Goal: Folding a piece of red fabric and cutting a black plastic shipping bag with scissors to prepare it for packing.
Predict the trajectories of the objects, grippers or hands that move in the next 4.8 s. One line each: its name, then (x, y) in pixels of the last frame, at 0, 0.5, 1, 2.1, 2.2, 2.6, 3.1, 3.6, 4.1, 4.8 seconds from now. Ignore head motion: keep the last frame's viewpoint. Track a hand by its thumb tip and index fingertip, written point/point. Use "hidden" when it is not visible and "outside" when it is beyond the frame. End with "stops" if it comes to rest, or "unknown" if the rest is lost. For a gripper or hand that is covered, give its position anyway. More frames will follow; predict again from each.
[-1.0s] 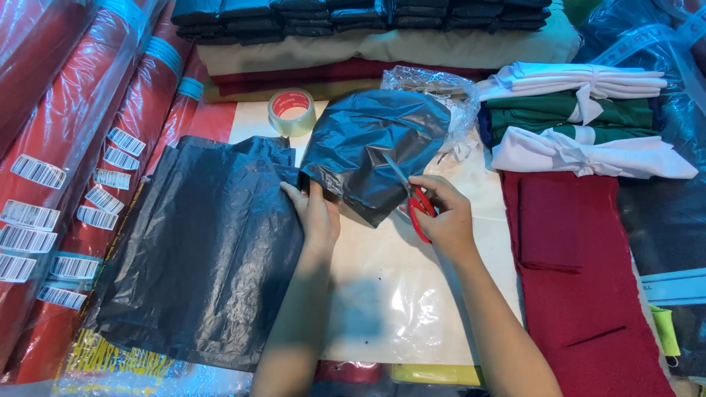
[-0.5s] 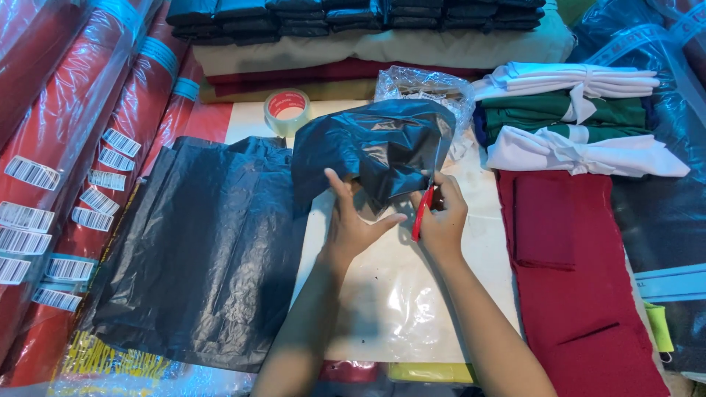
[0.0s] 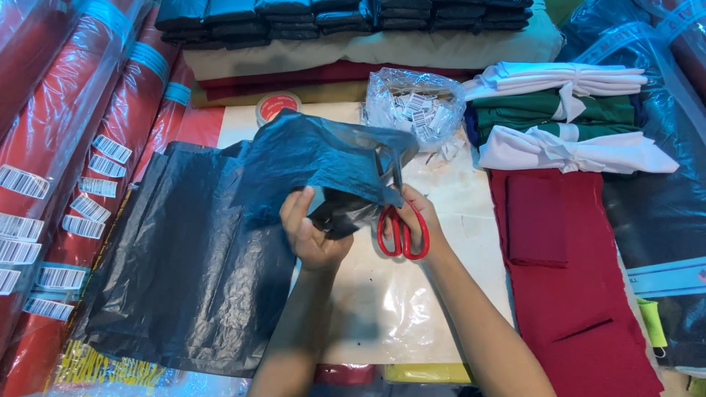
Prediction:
black plastic bag piece: (329, 168) (354, 169) (338, 166) (316, 201) (331, 203) (331, 200) (332, 204) (331, 200) (338, 211) (339, 209)
red-handled scissors: (398, 210) (433, 195) (419, 194) (425, 205) (444, 190) (429, 184) (433, 181) (429, 215) (418, 226) hidden
left hand: (353, 210)/(300, 226) (363, 194)/(367, 178) (317, 186)/(321, 189) (357, 217)/(377, 188) (372, 223)/(398, 194) (368, 206)/(381, 195) (367, 188)/(370, 183) (377, 198)/(386, 183) (411, 222)/(406, 187) (383, 209)/(359, 174)
right hand: (396, 199)/(386, 202) (431, 178)/(424, 183) (390, 199)/(410, 183) (403, 199)/(407, 200) (419, 180)/(433, 179) (420, 199)/(432, 168) (435, 197)/(436, 172) (427, 242)/(439, 199) (418, 225)/(426, 181) (423, 215)/(419, 179)

